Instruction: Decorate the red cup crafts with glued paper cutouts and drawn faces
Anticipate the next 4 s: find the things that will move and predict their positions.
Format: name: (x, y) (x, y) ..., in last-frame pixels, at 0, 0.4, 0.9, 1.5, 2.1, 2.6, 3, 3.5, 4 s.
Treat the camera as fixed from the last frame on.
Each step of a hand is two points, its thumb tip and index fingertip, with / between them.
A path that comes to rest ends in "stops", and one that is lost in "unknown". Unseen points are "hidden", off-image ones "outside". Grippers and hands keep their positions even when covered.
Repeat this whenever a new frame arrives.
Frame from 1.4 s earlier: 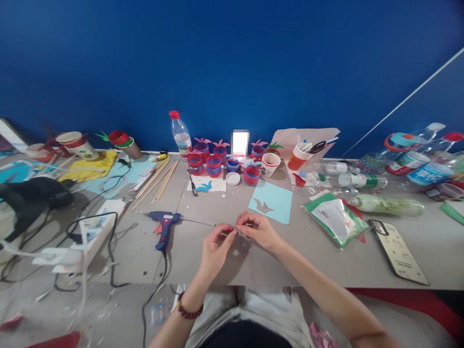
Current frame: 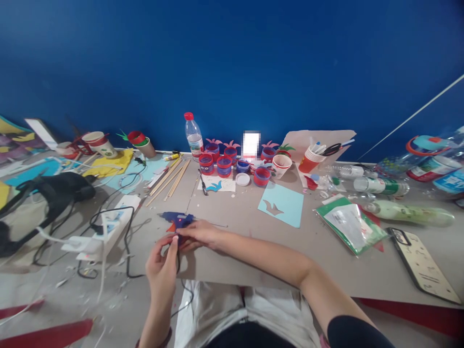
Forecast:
blue hot glue gun: (178, 221) (194, 213) (276, 197) (286, 199) (278, 204) stops
left hand: (176, 239)/(175, 239) (192, 242)/(192, 244) (253, 225)/(254, 228) (246, 200)/(242, 200) stops
right hand: (175, 229)/(177, 236) (188, 228)/(192, 231) (263, 208)/(266, 211) (272, 205)/(275, 215) (268, 208)/(264, 214) (264, 211)/(263, 219) stops

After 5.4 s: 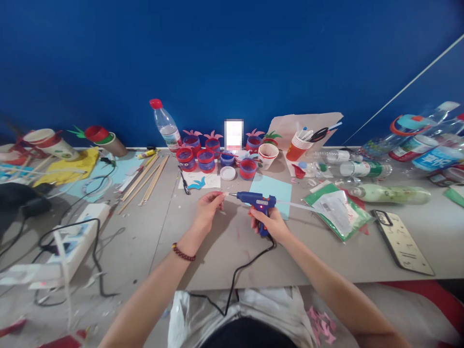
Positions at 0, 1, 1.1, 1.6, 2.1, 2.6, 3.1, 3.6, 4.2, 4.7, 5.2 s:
blue hot glue gun: (261, 203) (260, 205) (260, 205) (260, 205) (260, 206) (261, 205) (261, 205) (264, 204) (258, 214) (253, 218) (247, 223)
right hand: (250, 209)/(251, 216) (249, 212)/(251, 217) (250, 212)/(251, 217) (250, 212)/(252, 219) (249, 212)/(251, 218) (250, 211)/(250, 217) (250, 211)/(251, 216) (250, 209)/(253, 216) (248, 219)/(250, 219) stops

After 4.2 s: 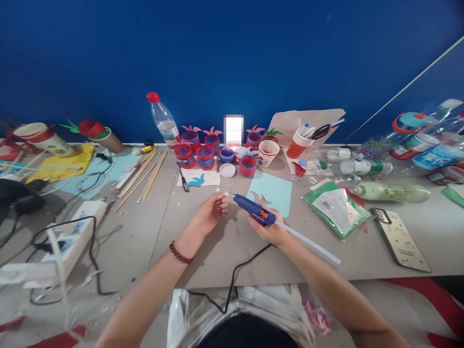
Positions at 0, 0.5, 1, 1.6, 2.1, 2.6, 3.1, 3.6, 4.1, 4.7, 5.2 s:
blue hot glue gun: (258, 212) (253, 216) (248, 222) (259, 206) (259, 207) (255, 220) stops
red cup craft with blue inside: (248, 165) (248, 165) (248, 165) (248, 165) (248, 165) (248, 165) (248, 165) (248, 165) (248, 167) (235, 189) (235, 191)
small white paper circle: (225, 193) (227, 194) (225, 194) (218, 189) (217, 188) (216, 188) (217, 189) (222, 189) (224, 190) (229, 196) (229, 194)
left hand: (226, 194)/(222, 197) (225, 196)/(220, 199) (223, 195)/(219, 197) (219, 189)/(214, 194) (217, 187)/(214, 189) (217, 187)/(213, 189) (218, 187)/(214, 190) (223, 189)/(218, 192) (224, 189)/(221, 192) (224, 202)/(227, 200) (223, 203)/(228, 199)
right hand: (248, 217)/(250, 217) (248, 219)/(246, 213) (248, 220)/(244, 213) (249, 211)/(247, 208) (257, 203)/(257, 225) (253, 217)/(266, 241) (255, 218)/(265, 236) (258, 170)/(253, 168) (254, 166)/(251, 170) (236, 182)/(239, 186) (236, 183)/(239, 188)

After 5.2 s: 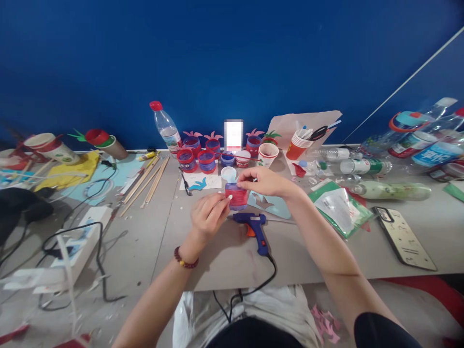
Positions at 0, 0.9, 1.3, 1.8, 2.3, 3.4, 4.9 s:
left hand: (226, 205)/(231, 201) (230, 205)/(234, 200) (226, 196)/(217, 183) (230, 195)/(225, 183) stops

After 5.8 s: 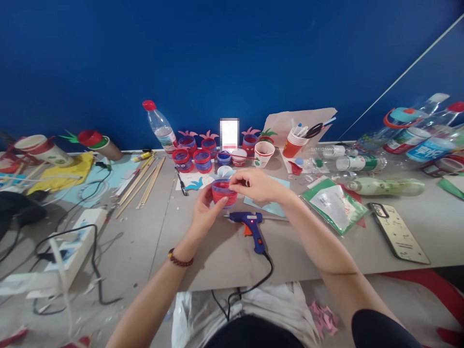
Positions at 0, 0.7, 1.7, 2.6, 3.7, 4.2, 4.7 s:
red cup craft with blue inside: (224, 192) (228, 190) (234, 181) stops
small white paper circle: hidden (227, 196) (231, 185) hidden hidden (230, 186) (230, 186)
left hand: (227, 197)/(219, 184) (220, 193)/(216, 181) (214, 193)/(215, 194) (219, 190)/(216, 192) (218, 190)/(218, 191) (207, 204)/(205, 201) (159, 273)/(153, 274)
right hand: (232, 186)/(232, 191) (233, 184)/(235, 190) (235, 177)/(234, 181) (230, 184)/(225, 183) (218, 191)/(216, 192) (227, 177)/(232, 182) (250, 207)/(254, 214)

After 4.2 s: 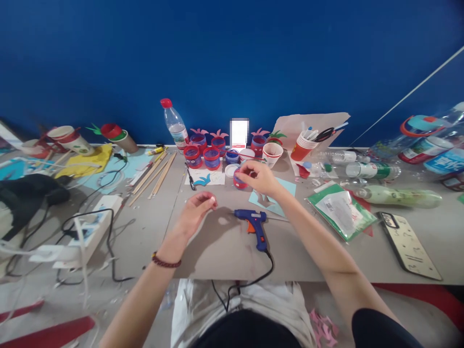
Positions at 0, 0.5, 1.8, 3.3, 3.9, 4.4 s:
blue hot glue gun: (254, 219) (254, 219) (269, 212) (258, 198) stops
left hand: (214, 199)/(212, 196) (166, 259)/(160, 259) (224, 186)/(221, 188) (227, 190)/(224, 193) stops
right hand: (235, 175)/(239, 179) (255, 205)/(258, 212) (265, 228)/(265, 224) (251, 206)/(249, 212) (249, 206)/(250, 214) (249, 206)/(253, 215)

